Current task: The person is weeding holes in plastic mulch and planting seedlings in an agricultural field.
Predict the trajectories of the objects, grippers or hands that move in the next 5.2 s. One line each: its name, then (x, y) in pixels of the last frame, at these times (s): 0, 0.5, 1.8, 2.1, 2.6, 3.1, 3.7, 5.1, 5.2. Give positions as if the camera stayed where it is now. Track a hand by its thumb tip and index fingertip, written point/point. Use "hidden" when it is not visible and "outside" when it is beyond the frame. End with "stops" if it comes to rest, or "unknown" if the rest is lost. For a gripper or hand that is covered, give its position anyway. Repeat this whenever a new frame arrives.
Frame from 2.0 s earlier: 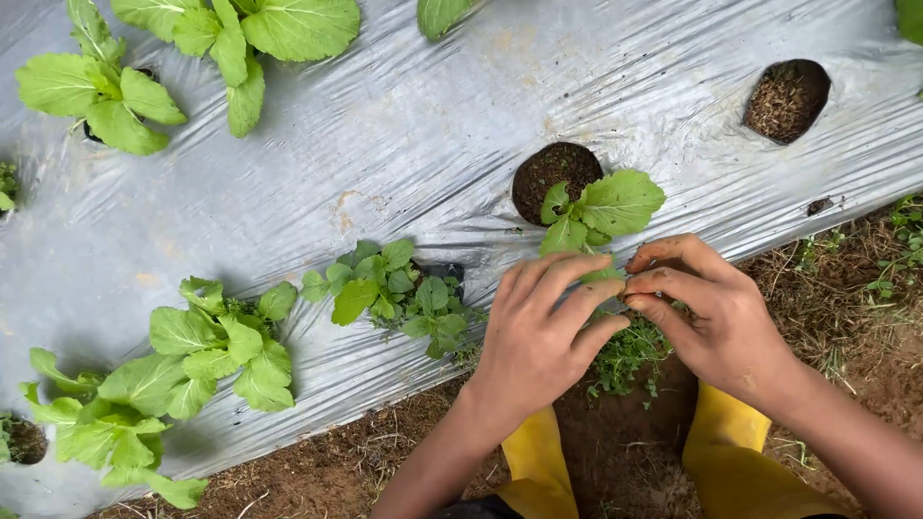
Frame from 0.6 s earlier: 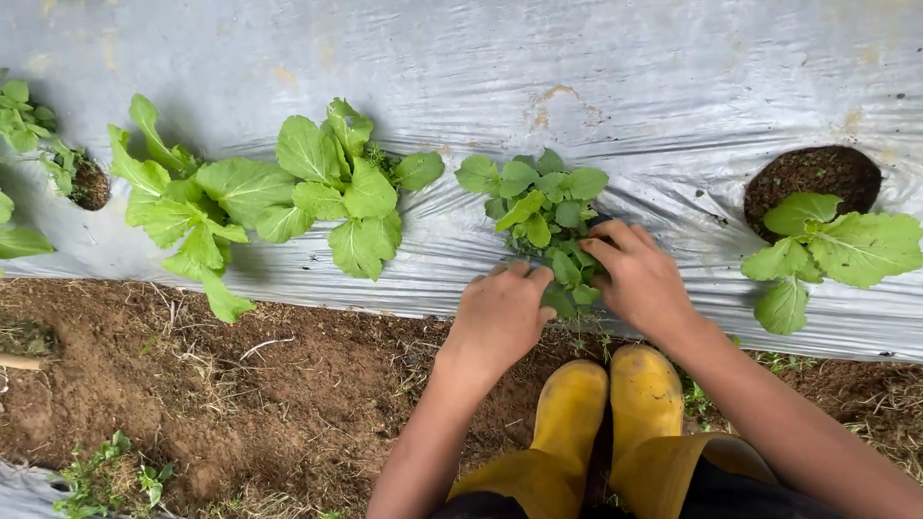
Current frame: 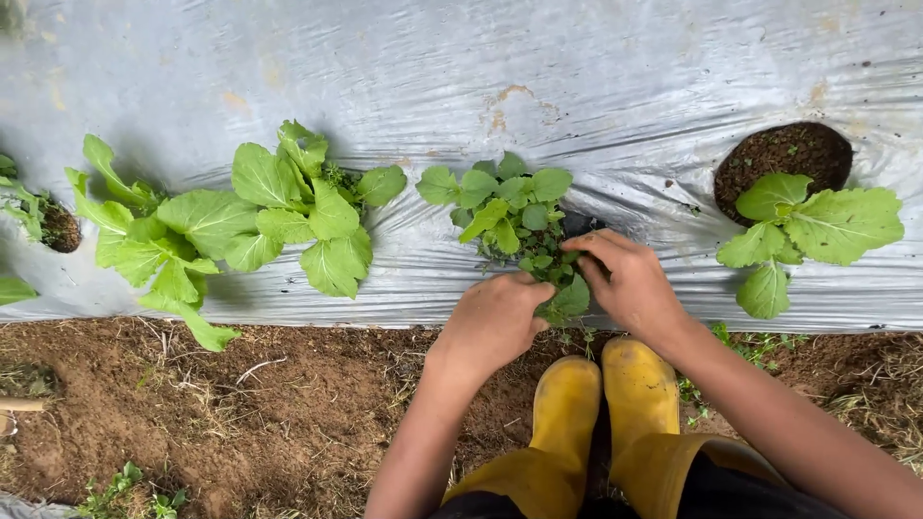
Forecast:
leafy weed clump: (558, 280) (546, 275) (580, 235) (558, 277) (556, 265) (597, 262) (586, 269) (557, 360) (557, 360)
left hand: (539, 322)/(556, 296) (518, 329)/(537, 319) (508, 304)/(518, 292) (507, 309)/(515, 293) (506, 311)/(524, 290) (507, 307)/(514, 300) (523, 310)/(511, 302) (502, 274)/(509, 257) (500, 253)/(508, 247)
right hand: (583, 261)/(564, 251) (572, 280)/(555, 268) (585, 251)/(592, 265) (565, 258)/(567, 255) (577, 263)/(566, 251) (583, 263)/(582, 241) (586, 268)/(581, 241) (523, 255)/(517, 242) (517, 251)/(519, 235)

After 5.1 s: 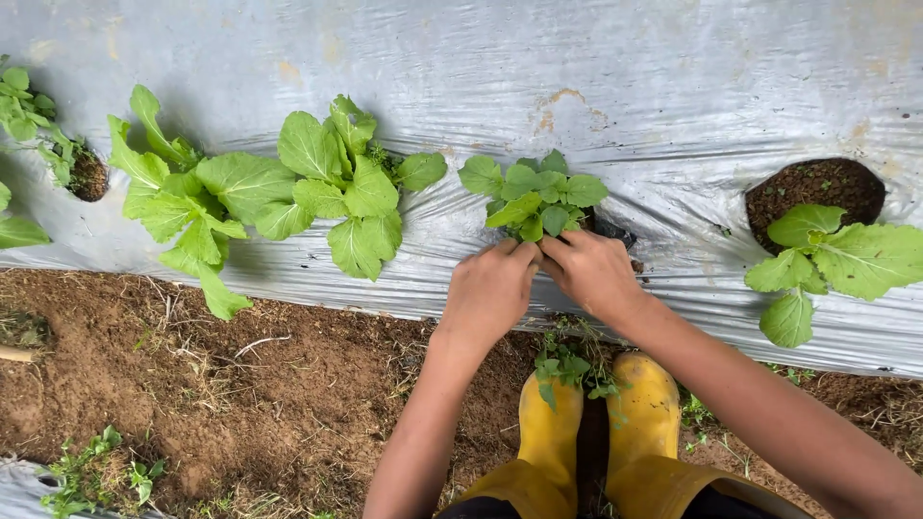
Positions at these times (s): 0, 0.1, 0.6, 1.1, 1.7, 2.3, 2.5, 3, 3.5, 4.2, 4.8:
small-leaved weed sprig: hidden hidden (535, 237) (535, 237) (535, 248) (588, 263) (600, 267) (612, 305) (599, 342) stops
broad-leaved weed bunch: (548, 185) (548, 185) (548, 185) (548, 185) (548, 185) (548, 185) (548, 185) (548, 185) (543, 173) (621, 169) (570, 193)
left hand: (528, 271)/(536, 256) (530, 249)/(538, 245) (514, 222)/(530, 191) (499, 216)/(524, 183) (499, 216)/(527, 179) (507, 224)/(522, 183) (528, 235)/(529, 182) (562, 264)/(570, 236) (531, 227)/(533, 199) (532, 231)/(535, 216) (532, 242)/(545, 220)
right hand: (545, 258)/(541, 245) (540, 253)/(544, 238) (543, 245)/(543, 241) (549, 236)/(539, 227) (540, 252)/(535, 240) (580, 263)/(579, 248) (589, 273)/(588, 257) (606, 314)/(584, 296) (582, 202)/(569, 179) (584, 190)/(581, 183) (596, 187)/(590, 192)

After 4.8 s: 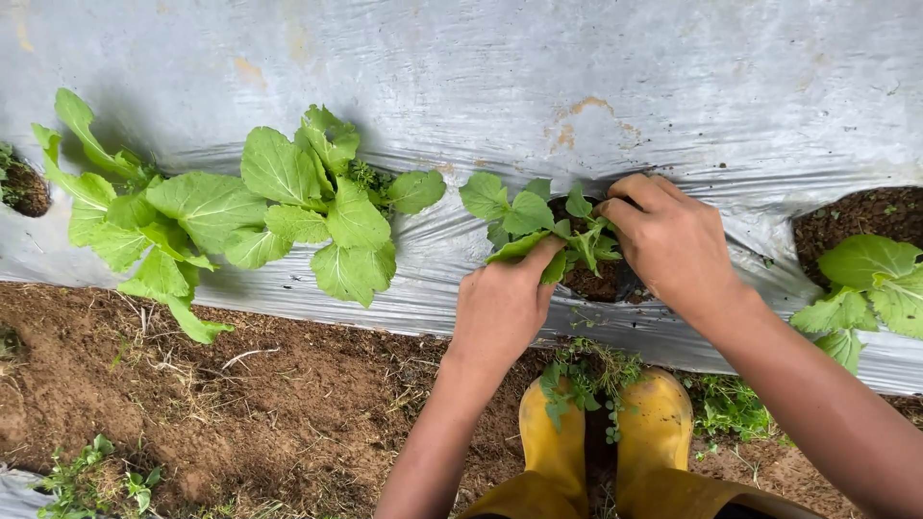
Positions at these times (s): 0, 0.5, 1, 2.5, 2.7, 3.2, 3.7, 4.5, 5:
broad-leaved weed bunch: (588, 219) (611, 199) (557, 222) (681, 237) (647, 192) (540, 241) (574, 179) (527, 263) (586, 187)
left hand: (545, 278)/(559, 251) (538, 256)/(542, 235) (527, 248)/(532, 231) (531, 279)/(521, 247) (513, 249)/(487, 212) (558, 340)/(576, 293) (558, 328)/(584, 287) (560, 327)/(583, 287) (562, 330)/(591, 295)
right hand: (618, 210)/(610, 215) (598, 222)/(596, 211) (550, 264)/(569, 219) (657, 232)/(637, 223) (595, 201)/(597, 182) (531, 210)/(523, 220) (539, 213)/(528, 190) (533, 238)/(537, 245) (571, 196)/(543, 179)

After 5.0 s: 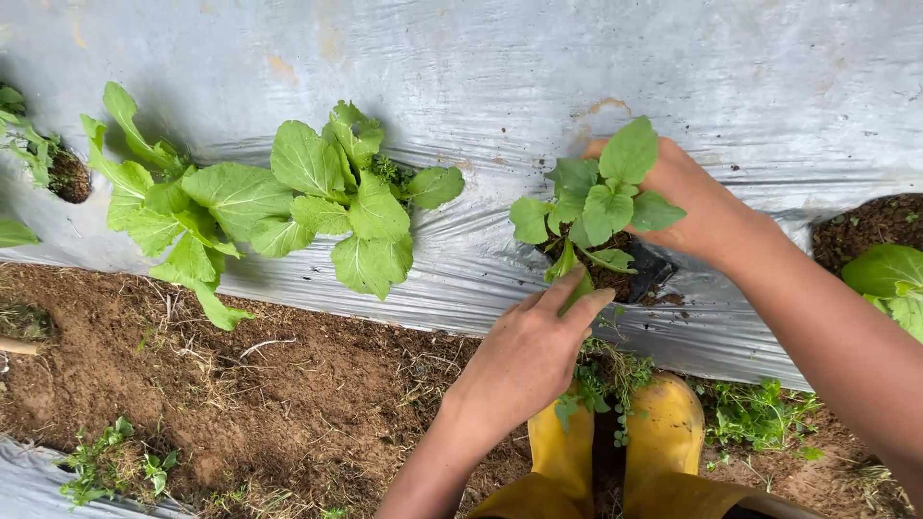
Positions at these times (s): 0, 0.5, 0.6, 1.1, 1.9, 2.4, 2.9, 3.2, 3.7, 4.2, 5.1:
broad-leaved weed bunch: (609, 187) (670, 183) (720, 198) (704, 333) (596, 396) (591, 415) (591, 415) (591, 415) (591, 415) hidden hidden
left hand: (581, 325)/(611, 292) (577, 371)/(627, 356) (585, 392)/(630, 380) (541, 297)/(595, 254) (569, 287)/(607, 257) (615, 337)/(624, 307) (610, 361)/(621, 311) (585, 313)/(606, 270) (495, 187)/(547, 113) outside outside
right hand: (593, 196)/(566, 178) (651, 221)/(607, 217) (696, 246)/(657, 242) (707, 362)/(693, 366) (614, 383)/(599, 359) (615, 344)/(608, 338) (614, 346)/(602, 344) (589, 300)/(583, 303) (888, 101)/(841, 108) outside outside

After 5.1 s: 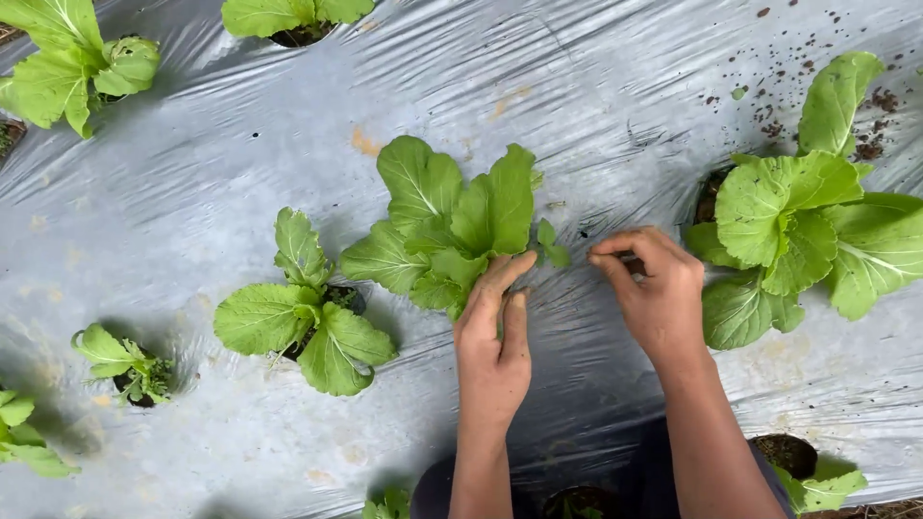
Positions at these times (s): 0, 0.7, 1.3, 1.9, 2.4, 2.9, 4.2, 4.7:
small weed bunch with soily roots: (549, 242) (509, 212) (551, 210) (509, 210) (529, 207) (613, 152) (477, 214) (488, 236)
left hand: (516, 297)/(529, 261) (468, 291)/(474, 263) (466, 291)/(468, 263) (448, 298)/(449, 276) (513, 295)/(456, 249) (420, 272)/(363, 232) (555, 340)/(534, 319) (554, 342)/(530, 323)
right hand: (594, 253)/(596, 252) (514, 245)/(511, 247) (569, 203)/(567, 208) (522, 229)/(510, 218) (541, 224)/(530, 187) (587, 149)/(596, 145) (498, 204)/(475, 207) (530, 213)/(484, 225)

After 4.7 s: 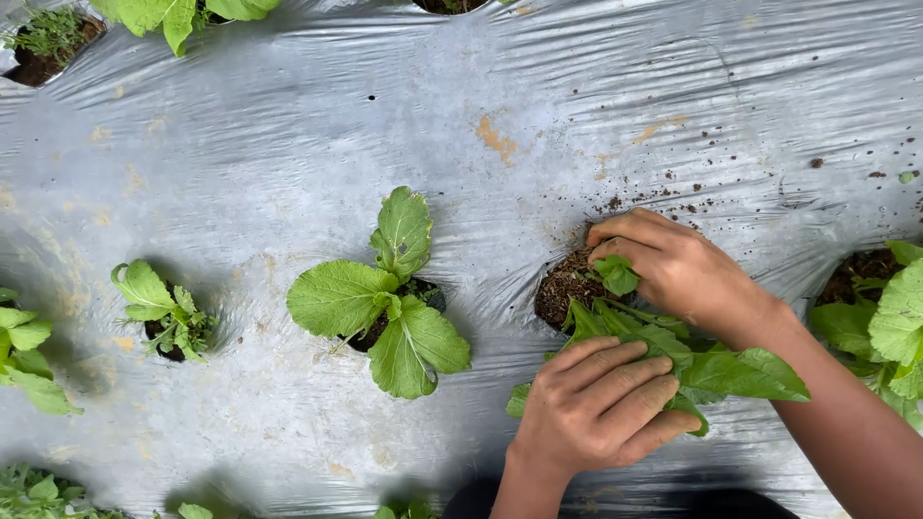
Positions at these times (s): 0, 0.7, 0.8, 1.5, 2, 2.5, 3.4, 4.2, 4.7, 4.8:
small weed bunch with soily roots: (614, 272) (595, 264) (664, 242) outside outside outside hidden hidden hidden hidden
left hand: (704, 415)/(672, 386) (685, 363)/(674, 348) (633, 327)/(634, 314) outside outside outside outside outside outside outside
right hand: (645, 254)/(596, 256) (634, 260)/(576, 247) (640, 243)/(630, 237) outside outside outside outside outside outside outside

